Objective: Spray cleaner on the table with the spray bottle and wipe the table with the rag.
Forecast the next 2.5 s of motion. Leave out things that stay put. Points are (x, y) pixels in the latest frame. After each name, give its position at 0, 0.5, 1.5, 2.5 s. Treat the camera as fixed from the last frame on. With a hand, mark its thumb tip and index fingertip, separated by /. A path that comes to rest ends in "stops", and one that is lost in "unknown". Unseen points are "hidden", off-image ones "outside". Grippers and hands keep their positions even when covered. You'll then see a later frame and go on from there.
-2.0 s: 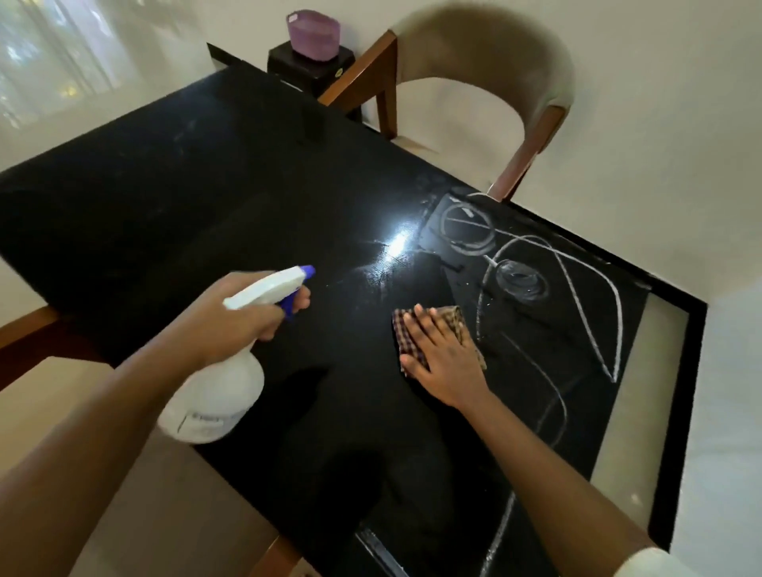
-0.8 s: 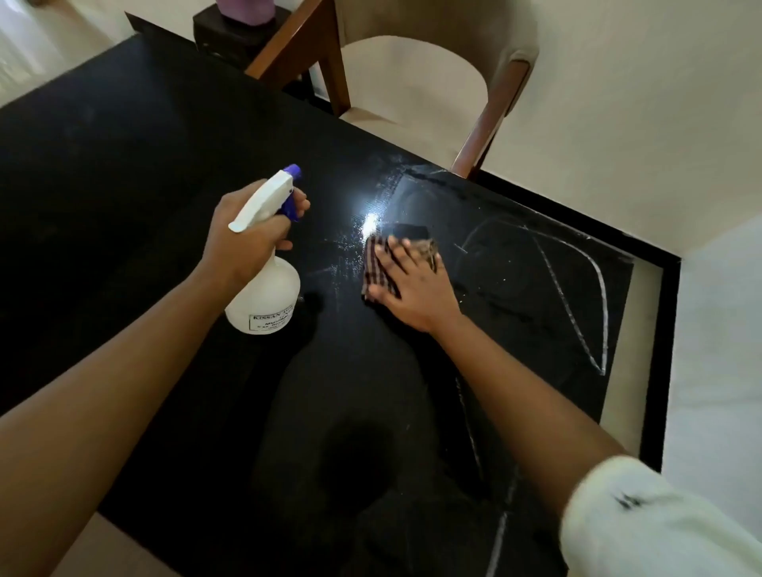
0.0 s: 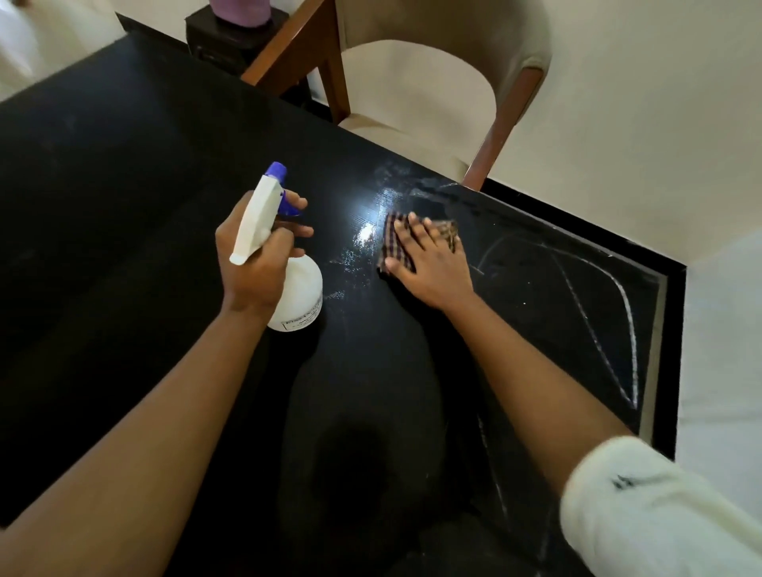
checkered rag: (414, 244) (422, 231) (446, 182) (428, 181)
left hand: (287, 229)/(290, 186) (292, 209)/(293, 161) (290, 217)/(290, 171) (294, 220)/(284, 176)
right hand: (389, 258)/(402, 223) (396, 241)/(412, 210) (423, 188)/(440, 164) (397, 191)/(418, 165)

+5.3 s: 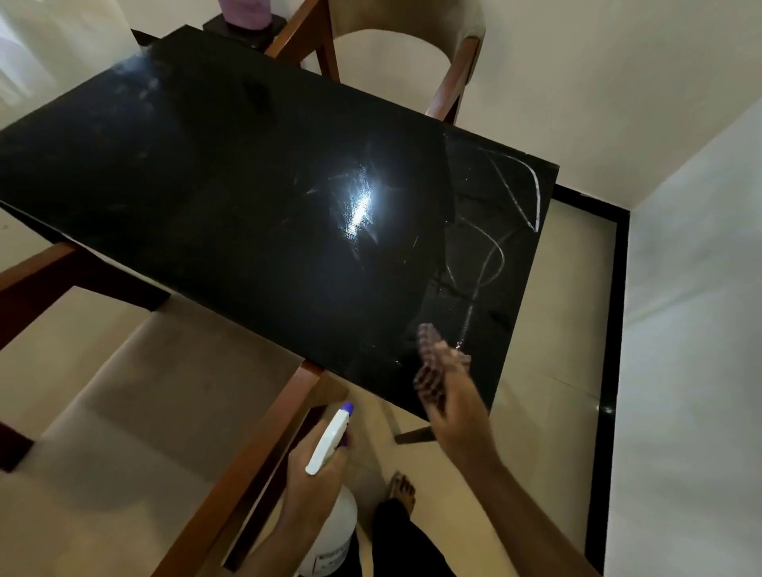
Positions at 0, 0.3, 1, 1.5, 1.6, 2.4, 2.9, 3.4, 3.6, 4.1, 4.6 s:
white spray bottle with blue nozzle: (337, 512) (319, 475) (313, 441) (318, 436) (318, 435) (329, 416) (343, 391) (339, 347) (337, 325) (340, 299) (330, 308)
checkered rag: hidden (381, 346) (391, 339) (429, 403) (428, 400) (463, 403) (459, 332) (448, 314) (422, 254) (459, 336) (416, 237)
left hand: (347, 444)/(356, 430) (314, 417)/(319, 393) (312, 386)/(317, 368) (315, 383)/(318, 360) (315, 382)/(319, 359) (322, 369)/(326, 342) (327, 338)/(337, 310) (326, 298)/(339, 270) (331, 277)/(339, 252) (333, 255)/(339, 231) (319, 266)/(327, 237)

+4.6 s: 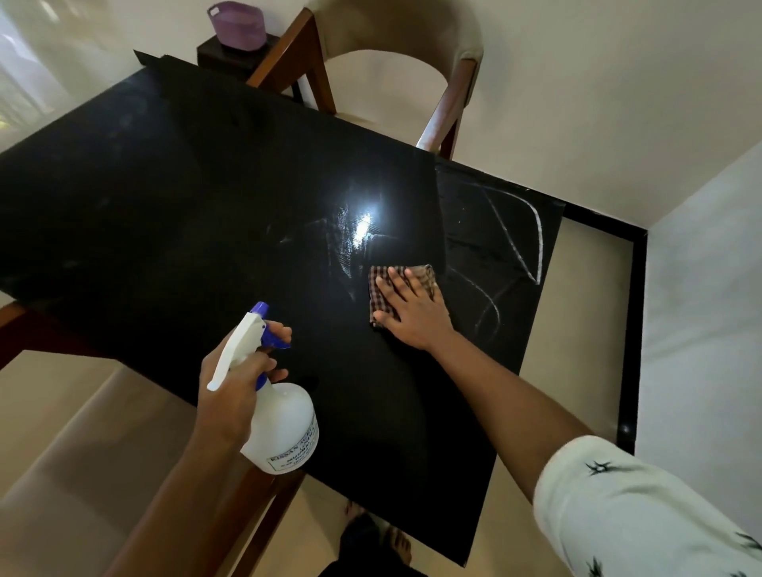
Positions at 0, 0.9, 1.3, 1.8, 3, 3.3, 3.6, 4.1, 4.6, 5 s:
white spray bottle with blue nozzle: (277, 412) (219, 467) (304, 518) outside (423, 390) (430, 383) (445, 380) (436, 389) (434, 379) (438, 355)
checkered rag: (399, 294) (376, 485) (508, 518) (634, 360) (497, 375) (438, 273) (443, 304) (421, 228) (467, 326) (397, 227)
left hand: (268, 355)/(277, 324) (198, 405)/(206, 368) (301, 446)/(310, 407) (492, 464)/(506, 451) (393, 346)/(396, 316) (407, 339)/(394, 315) (422, 340)/(410, 316) (414, 342)/(398, 322) (410, 339)/(392, 317) (414, 318)/(394, 300)
right hand: (377, 311)/(382, 276) (394, 533)/(352, 515) (522, 532)/(498, 528) (640, 362)/(631, 328) (515, 404)/(482, 376) (441, 286)/(419, 264) (451, 330)/(417, 305) (410, 247)/(398, 220) (480, 351)/(451, 331) (400, 243)/(384, 228)

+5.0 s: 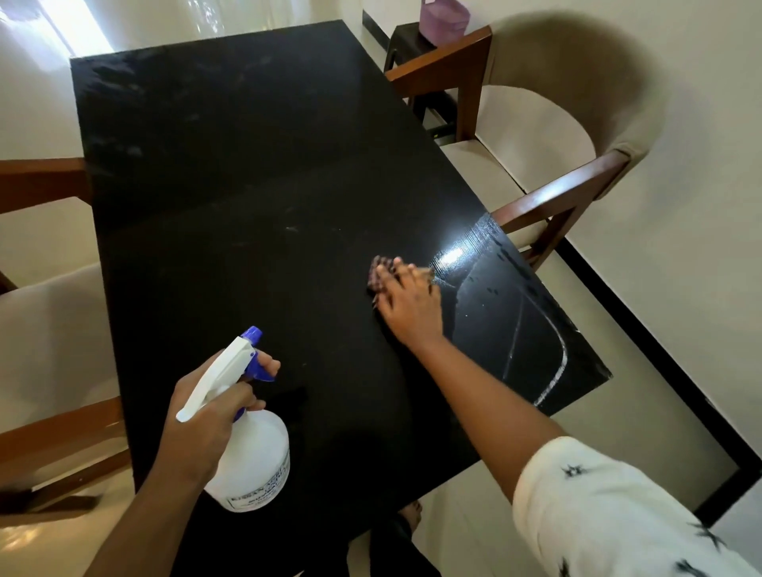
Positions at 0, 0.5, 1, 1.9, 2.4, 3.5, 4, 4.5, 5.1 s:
white spray bottle with blue nozzle: (249, 443) (273, 440) (297, 442) (339, 428) (360, 367) (394, 326) (420, 328) (455, 335) (493, 450)
checkered rag: (393, 281) (406, 442) (446, 369) (452, 408) (467, 275) (573, 261) (504, 219) (519, 271) (618, 296)
left hand: (254, 388)/(270, 354) (279, 386)/(294, 354) (303, 382)/(310, 348) (350, 377)/(349, 344) (354, 326)/(374, 290) (390, 289)/(403, 261) (426, 285)/(407, 264) (452, 297)/(469, 272) (522, 384)/(539, 378)
right hand: (383, 298)/(383, 273) (400, 480)/(386, 435) (436, 393)/(428, 355) (448, 439)/(434, 396) (452, 288)/(455, 258) (575, 269)/(576, 257) (508, 237)/(494, 212) (523, 293)/(503, 262) (621, 287)/(617, 261)

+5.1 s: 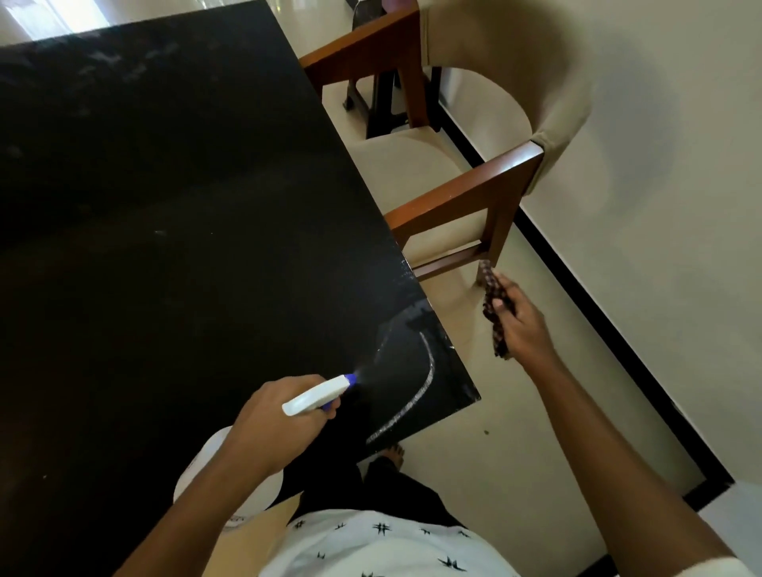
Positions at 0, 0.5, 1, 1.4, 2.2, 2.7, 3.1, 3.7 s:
white spray bottle with blue nozzle: (256, 490) (255, 474) (245, 443) (248, 445) (181, 547) outside outside outside
checkered rag: (494, 308) (389, 307) (383, 301) (411, 395) (365, 432) (481, 391) (374, 454) (395, 375)
left hand: (326, 412)/(341, 407) (281, 404)/(304, 382) (265, 379)/(285, 354) (262, 381)/(284, 353) (203, 483)/(237, 439) (191, 523)/(228, 469) (166, 541)/(200, 489) (138, 535)/(149, 502)
right hand: (496, 299)/(497, 269) (398, 331)/(373, 308) (392, 317)/(369, 296) (420, 421)/(392, 398) (366, 460)/(349, 421) (488, 384)/(487, 363) (373, 502)/(342, 451) (410, 412)/(385, 371)

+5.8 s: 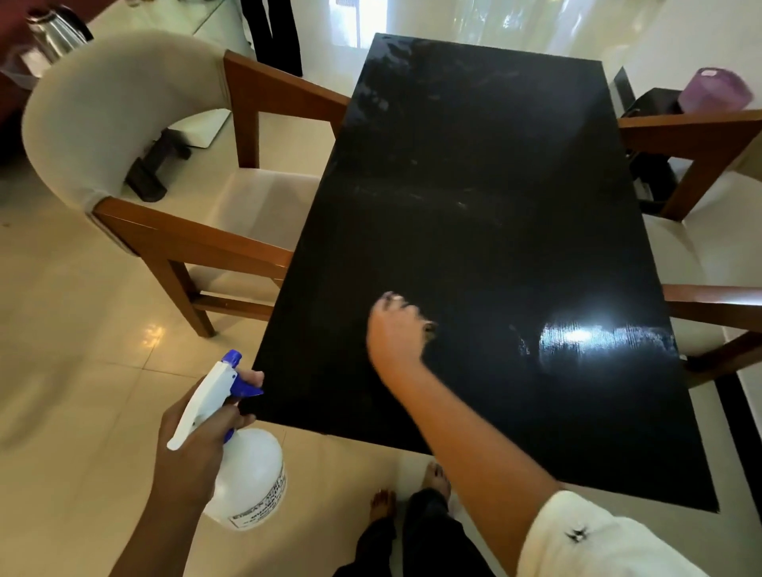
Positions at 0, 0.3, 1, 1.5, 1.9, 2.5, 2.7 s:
white spray bottle with blue nozzle: hidden (172, 436) (121, 470) (152, 505) (233, 528) outside outside
checkered rag: (411, 318) (286, 399) (245, 459) (294, 431) (408, 446) (726, 516) outside
right hand: (392, 316)/(395, 299) (273, 381)/(254, 358) (245, 440)/(220, 415) (274, 473)/(247, 429) (412, 491)/(364, 458) (751, 559)/(705, 518) outside

